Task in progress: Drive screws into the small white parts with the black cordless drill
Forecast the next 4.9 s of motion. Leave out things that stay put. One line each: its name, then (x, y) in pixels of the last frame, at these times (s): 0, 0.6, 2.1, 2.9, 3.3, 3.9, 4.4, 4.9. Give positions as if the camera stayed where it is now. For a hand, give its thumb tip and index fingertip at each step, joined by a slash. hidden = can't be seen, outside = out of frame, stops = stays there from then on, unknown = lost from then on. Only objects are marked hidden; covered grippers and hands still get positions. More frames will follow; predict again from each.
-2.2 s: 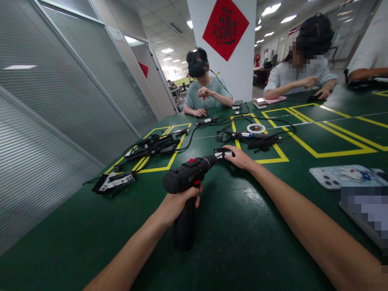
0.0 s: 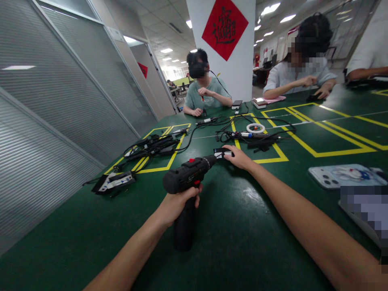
left hand: (200, 189)/(202, 191) (199, 189)/(202, 191) (199, 189)/(202, 191) (199, 189)/(202, 190) (199, 189)/(203, 191) (199, 189)/(202, 190) (200, 190)/(204, 180) (200, 191)/(202, 184)

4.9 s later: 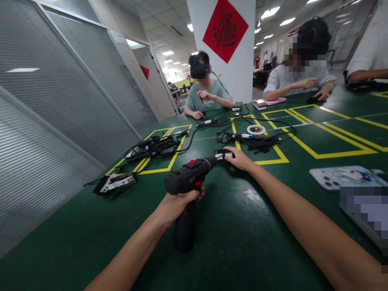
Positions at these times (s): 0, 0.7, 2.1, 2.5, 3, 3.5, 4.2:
left hand: (201, 192)/(203, 185) (201, 192)/(205, 186) (200, 191)/(205, 185) (200, 192)/(206, 190) stops

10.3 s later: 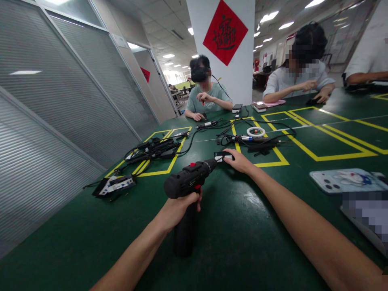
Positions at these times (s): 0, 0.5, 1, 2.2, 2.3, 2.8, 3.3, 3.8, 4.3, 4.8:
left hand: (200, 195)/(204, 195) (200, 195)/(206, 187) (200, 198)/(204, 191) (201, 199)/(205, 198) stops

